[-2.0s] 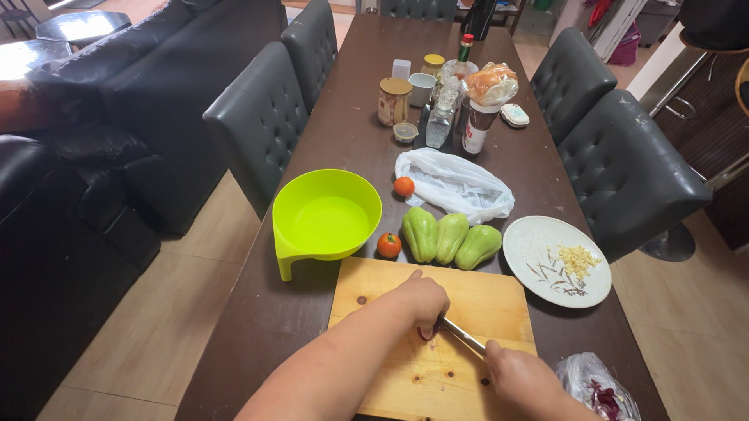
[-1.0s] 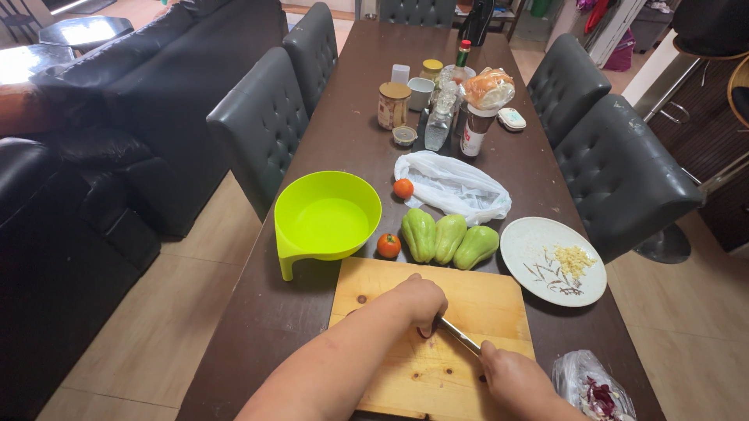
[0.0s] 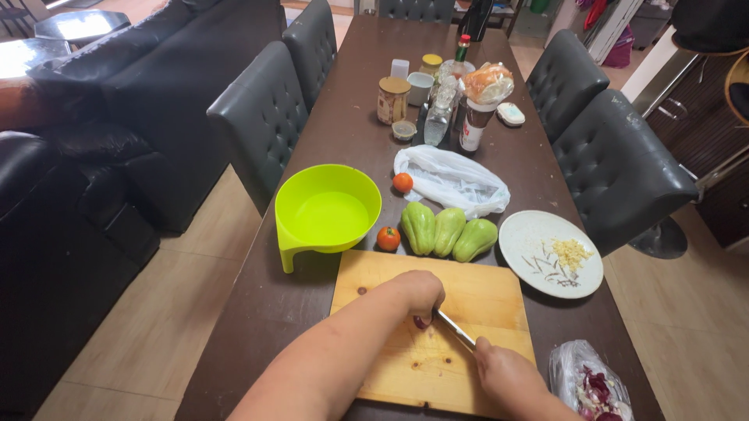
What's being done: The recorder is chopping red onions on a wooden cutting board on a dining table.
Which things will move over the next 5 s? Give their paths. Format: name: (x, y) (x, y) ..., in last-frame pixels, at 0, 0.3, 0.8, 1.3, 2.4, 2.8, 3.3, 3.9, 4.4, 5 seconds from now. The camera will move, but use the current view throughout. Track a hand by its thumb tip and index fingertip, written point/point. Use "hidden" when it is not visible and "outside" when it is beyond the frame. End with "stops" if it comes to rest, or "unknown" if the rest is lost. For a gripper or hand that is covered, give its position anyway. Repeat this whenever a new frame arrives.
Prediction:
steel kitchen knife: (461, 334) (460, 335) (463, 335) (463, 334) (462, 337) (460, 339) (458, 343) (456, 346) stops
right hand: (478, 356)/(486, 357) (477, 358)/(487, 359) (487, 361)/(493, 361) (488, 362)/(494, 361) (487, 364)/(490, 364) (482, 366)/(486, 365) (480, 365)/(485, 366) (476, 367)/(483, 369) (472, 368)/(479, 370) (470, 367)/(476, 368)

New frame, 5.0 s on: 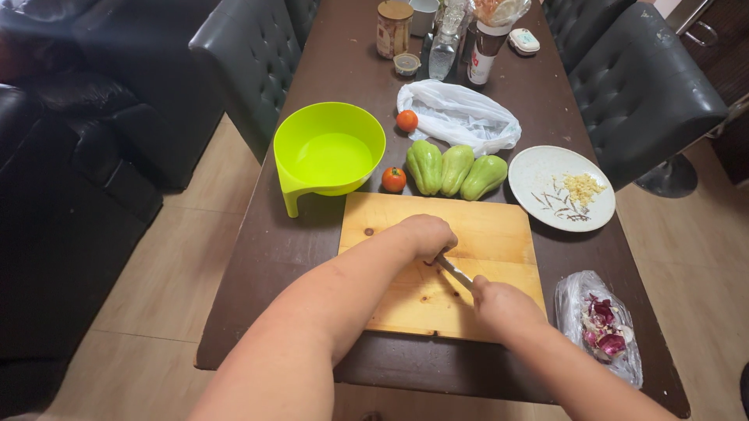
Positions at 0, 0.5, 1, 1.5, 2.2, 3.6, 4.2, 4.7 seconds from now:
left hand: (428, 258)/(437, 255) (432, 257)/(436, 257) (433, 258)/(436, 258) (430, 259)/(437, 258) (434, 257)/(439, 255) (443, 258)/(442, 260) stops
right hand: (479, 294)/(485, 296) (482, 293)/(488, 296) (476, 296)/(484, 298) (480, 295)/(489, 299) (472, 300)/(482, 304) (501, 321)/(483, 273) (486, 324)/(481, 276) (504, 320)/(484, 272)

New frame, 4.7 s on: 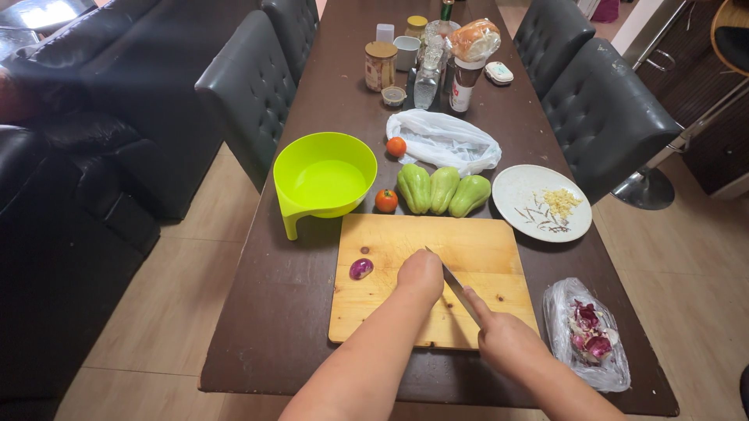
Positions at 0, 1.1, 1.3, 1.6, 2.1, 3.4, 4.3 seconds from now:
left hand: (429, 272)/(431, 271) (429, 271)/(430, 270) (431, 271)/(429, 272) (430, 270)/(429, 269) (429, 272)/(428, 272) (453, 269)/(444, 271) (436, 277)/(439, 273)
right hand: (491, 331)/(469, 287) (481, 333)/(467, 286) (466, 329)/(460, 287) (478, 331)/(465, 284) (459, 328)/(455, 287) (484, 334)/(479, 291) (484, 338)/(474, 291)

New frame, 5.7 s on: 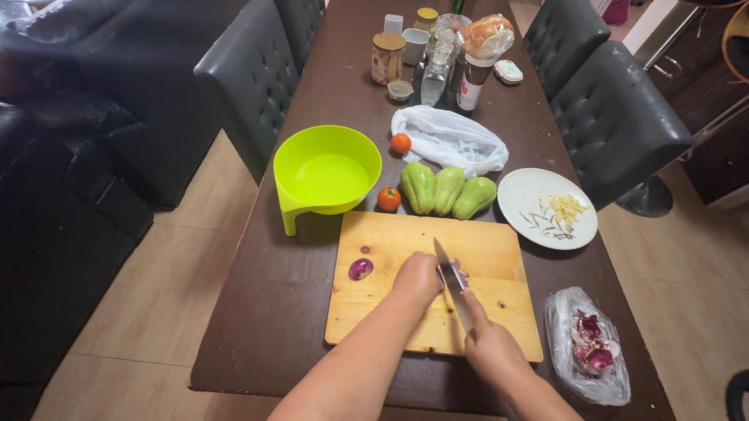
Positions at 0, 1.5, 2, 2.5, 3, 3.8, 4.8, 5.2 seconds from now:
steel kitchen knife: (458, 296) (446, 294) (447, 299) (453, 302) (500, 308) (529, 321) (491, 296) (476, 284)
red onion half: (452, 276) (459, 283) (458, 280) (461, 281) (481, 287) (465, 281) (454, 282) (454, 282)
left hand: (438, 283)/(437, 277) (428, 279)/(430, 280) (431, 284)/(428, 278) (428, 275)/(430, 277) (472, 319)/(495, 292) (444, 294)/(454, 261) (367, 276)/(367, 252) (367, 269)/(370, 263)
right hand: (474, 337)/(471, 290) (461, 342)/(461, 295) (468, 346)/(463, 296) (471, 342)/(468, 297) (517, 342)/(526, 336) (563, 366)/(565, 344) (517, 327)/(517, 322) (488, 317)/(491, 323)

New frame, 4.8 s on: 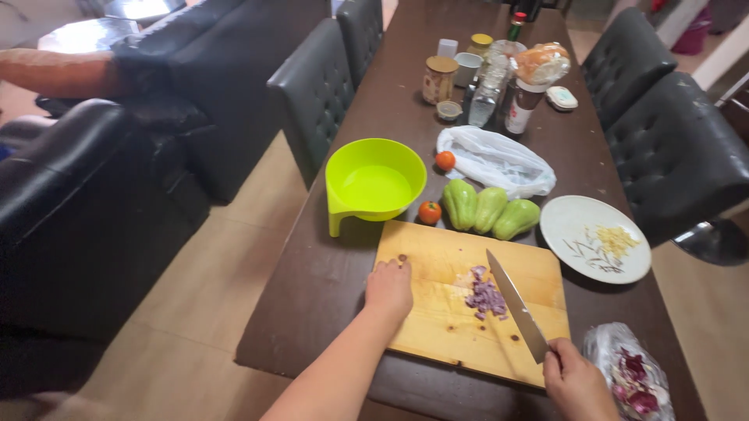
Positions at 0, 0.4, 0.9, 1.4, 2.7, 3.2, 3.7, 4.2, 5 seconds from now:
steel kitchen knife: (523, 318) (508, 304) (488, 306) (486, 310) (478, 315) (474, 313) (475, 311) stops
left hand: (400, 280)/(402, 257) (400, 274)/(403, 268) (430, 292)/(431, 290) (433, 297)/(434, 294) (429, 305)/(443, 298) (428, 304)/(442, 297) (430, 304)/(443, 297) (431, 305)/(442, 299) (430, 298)/(442, 298)
right hand: (548, 354)/(549, 348) (518, 339)/(521, 346) (501, 340)/(504, 345) (497, 345)/(501, 340) (524, 351)/(491, 310) (518, 362)/(489, 318) (521, 360)/(488, 312) (514, 361)/(483, 315) (519, 355)/(484, 312)

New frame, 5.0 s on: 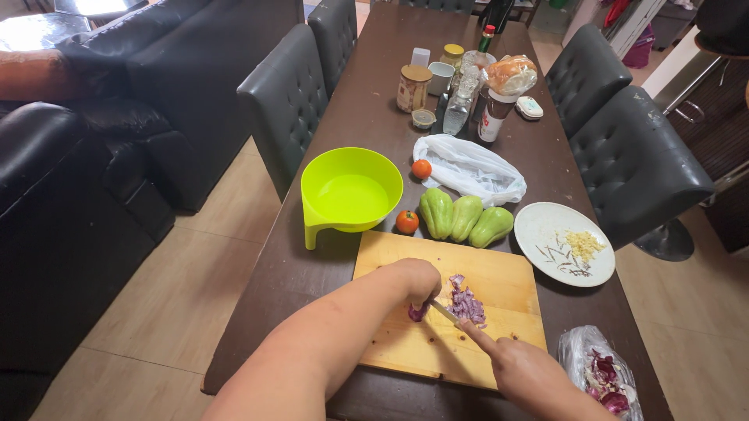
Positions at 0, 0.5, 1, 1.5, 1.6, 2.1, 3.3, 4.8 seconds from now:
steel kitchen knife: (451, 316) (447, 316) (452, 324) (452, 322) (450, 322) (449, 325) (447, 324) (445, 335)
right hand: (500, 360)/(464, 318) (493, 364)/(460, 321) (496, 368)/(463, 326) (498, 368)/(464, 326) (491, 372)/(460, 326) (491, 372)/(460, 328) (488, 368)/(456, 324) (476, 376)/(452, 333)

